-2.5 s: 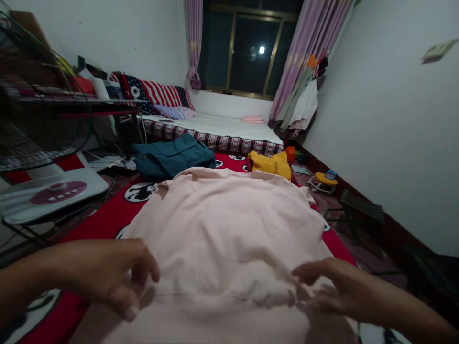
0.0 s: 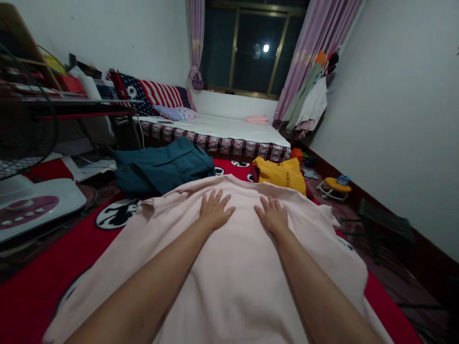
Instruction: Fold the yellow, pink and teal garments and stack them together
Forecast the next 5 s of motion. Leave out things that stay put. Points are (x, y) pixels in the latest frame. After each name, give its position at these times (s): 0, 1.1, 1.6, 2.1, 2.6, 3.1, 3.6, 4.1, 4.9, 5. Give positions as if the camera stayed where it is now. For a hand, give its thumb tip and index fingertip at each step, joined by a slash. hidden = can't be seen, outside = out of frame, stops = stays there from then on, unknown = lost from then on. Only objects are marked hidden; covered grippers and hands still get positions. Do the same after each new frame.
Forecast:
pale pink sweatshirt: (235, 256) (235, 256) (235, 256) (219, 276) (224, 271) (217, 283) (234, 341) (246, 295) (238, 296) (248, 302)
left hand: (234, 207)/(229, 195) (221, 208)/(220, 197) (217, 213)/(217, 203) (191, 186)/(195, 180) (186, 183)/(189, 179) (130, 232)/(122, 230) (134, 154)/(132, 151) (188, 247)/(192, 242) (111, 341)/(136, 291) outside/(156, 297)
right hand: (256, 207)/(261, 198) (239, 234)/(240, 216) (224, 229)/(226, 212) (236, 222)/(242, 211) (236, 222)/(242, 211) (237, 222)/(242, 211) (256, 214)/(256, 206) (325, 222)/(324, 212) (260, 199)/(256, 197) (277, 180)/(271, 179)

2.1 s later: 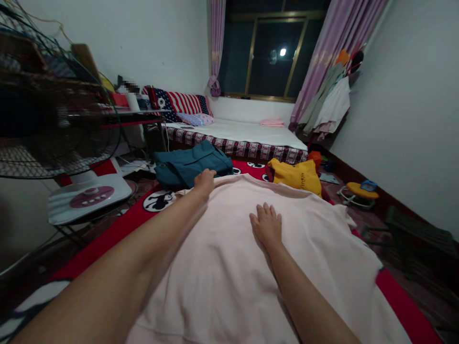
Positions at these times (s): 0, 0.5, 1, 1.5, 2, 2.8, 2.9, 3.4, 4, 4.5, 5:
pale pink sweatshirt: (240, 250) (244, 249) (238, 257) (259, 268) (263, 270) (254, 268) (263, 271) (284, 265) (267, 244) stops
left hand: (214, 181)/(217, 177) (209, 179)/(211, 176) (169, 215)/(163, 212) (179, 153)/(177, 151) (216, 225)/(218, 223) (171, 275)/(181, 251) (187, 275)/(198, 252) (256, 336)/(263, 304) (248, 234)/(245, 212) (254, 237)/(250, 218) (254, 236)/(251, 218)
right hand: (253, 214)/(258, 206) (253, 214)/(258, 206) (253, 215)/(258, 206) (271, 207)/(271, 200) (338, 217)/(338, 210) (275, 195)/(271, 194) (291, 178)/(286, 177) (297, 202)/(291, 200) (252, 184)/(256, 181) (243, 178)/(249, 173) (237, 174)/(238, 166)

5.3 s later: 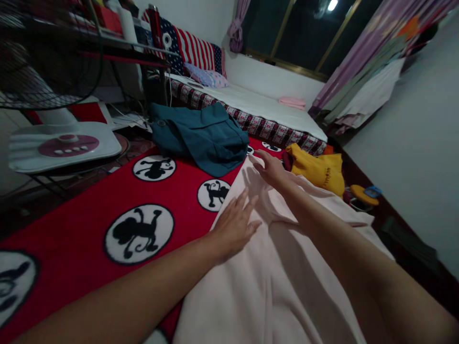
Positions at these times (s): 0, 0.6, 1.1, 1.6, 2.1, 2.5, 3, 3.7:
pale pink sweatshirt: (283, 253) (283, 253) (283, 253) (283, 253) (283, 253) (280, 265) (278, 255) (273, 254)
left hand: (259, 222)/(258, 198) (242, 206)/(251, 190) (257, 221)/(257, 200) (251, 285)/(255, 244) (252, 213)/(257, 198) (261, 227)/(260, 208) stops
right hand: (254, 166)/(254, 154) (277, 291)/(240, 276) (280, 343)/(254, 314) outside/(250, 342) (298, 232)/(286, 222) (308, 215)/(297, 215) (300, 185)/(301, 185) (249, 168)/(252, 161)

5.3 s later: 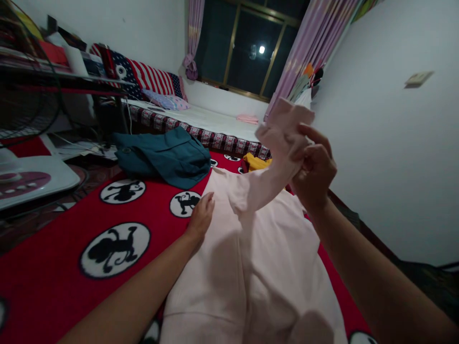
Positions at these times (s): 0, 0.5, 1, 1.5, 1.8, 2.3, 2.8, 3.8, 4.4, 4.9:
pale pink sweatshirt: (244, 248) (249, 238) (251, 230) (253, 229) (254, 235) (251, 239) (239, 245) (248, 252) (239, 249) (241, 250)
left hand: (212, 201)/(214, 194) (200, 194)/(204, 191) (223, 175)/(218, 169) (223, 176)/(225, 171) (230, 189)/(230, 183) (231, 203)/(229, 196) (233, 211)/(227, 195) (231, 211)/(225, 196) (231, 212)/(239, 194) (233, 220)/(247, 219)
right hand: (292, 163)/(289, 163) (235, 284)/(224, 271) (224, 298)/(217, 276) (215, 282)/(215, 277) (226, 295)/(213, 271) (247, 280)/(229, 266) (244, 222)/(241, 213) (296, 209)/(300, 206) (251, 221)/(248, 214) (288, 215)/(286, 194)

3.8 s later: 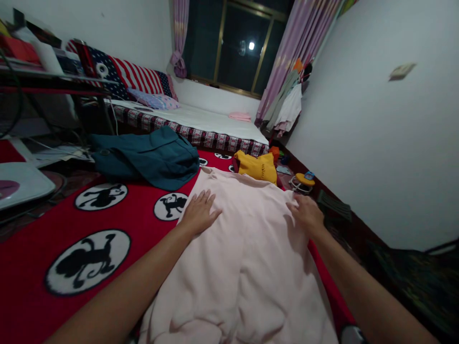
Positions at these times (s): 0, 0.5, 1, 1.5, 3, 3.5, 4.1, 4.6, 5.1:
pale pink sweatshirt: (240, 250) (230, 248) (233, 249) (236, 256) (228, 260) (220, 253) (214, 240) (215, 237) (221, 230)
left hand: (220, 210)/(215, 195) (219, 211)/(227, 192) (222, 219)/(236, 218) (201, 194)/(207, 186) (213, 177)/(218, 177) (203, 170)/(206, 171) (210, 181)/(213, 180) (214, 174)/(213, 173) (209, 179)/(213, 176)
right hand: (286, 204)/(291, 201) (240, 220)/(238, 212) (279, 211)/(276, 190) (286, 163)/(288, 155) (275, 269)/(264, 246) (233, 303)/(228, 305) (225, 240)/(228, 219) (227, 239)/(227, 219) (255, 186)/(255, 179)

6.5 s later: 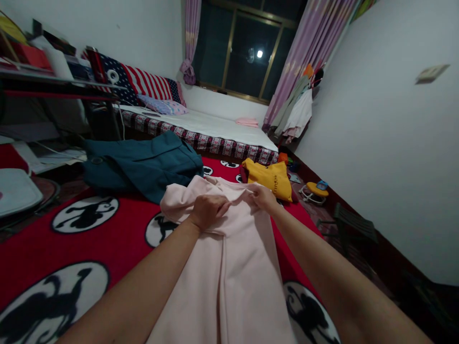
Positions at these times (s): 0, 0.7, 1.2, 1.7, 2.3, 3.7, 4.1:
pale pink sweatshirt: (226, 256) (222, 264) (223, 274) (217, 270) (224, 298) (228, 291) (230, 273)
left hand: (229, 204)/(226, 206) (231, 210)/(232, 197) unknown
right hand: (251, 192)/(251, 189) (239, 212)/(242, 201) (242, 237)/(240, 231) (225, 233)/(222, 225) (283, 223)/(255, 218) outside (270, 212)/(271, 204)

